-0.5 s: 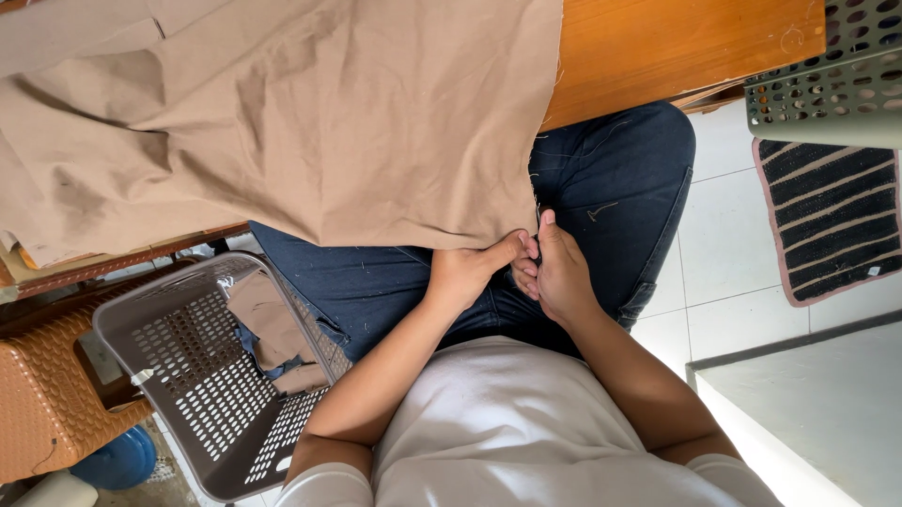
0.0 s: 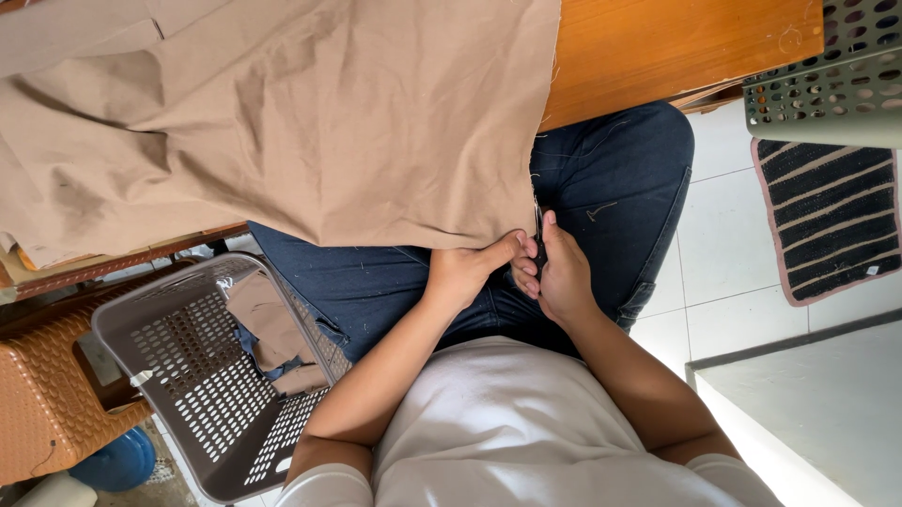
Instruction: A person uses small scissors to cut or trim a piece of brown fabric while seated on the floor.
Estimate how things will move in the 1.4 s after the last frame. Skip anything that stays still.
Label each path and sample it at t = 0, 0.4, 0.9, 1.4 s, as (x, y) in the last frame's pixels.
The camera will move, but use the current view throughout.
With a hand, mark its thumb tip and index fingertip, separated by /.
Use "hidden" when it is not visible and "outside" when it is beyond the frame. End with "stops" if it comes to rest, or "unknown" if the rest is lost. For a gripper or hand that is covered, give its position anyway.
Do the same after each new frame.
left hand: (529, 250)/(514, 216) (521, 250)/(505, 214) (520, 251)/(506, 215) (518, 228)/(500, 196)

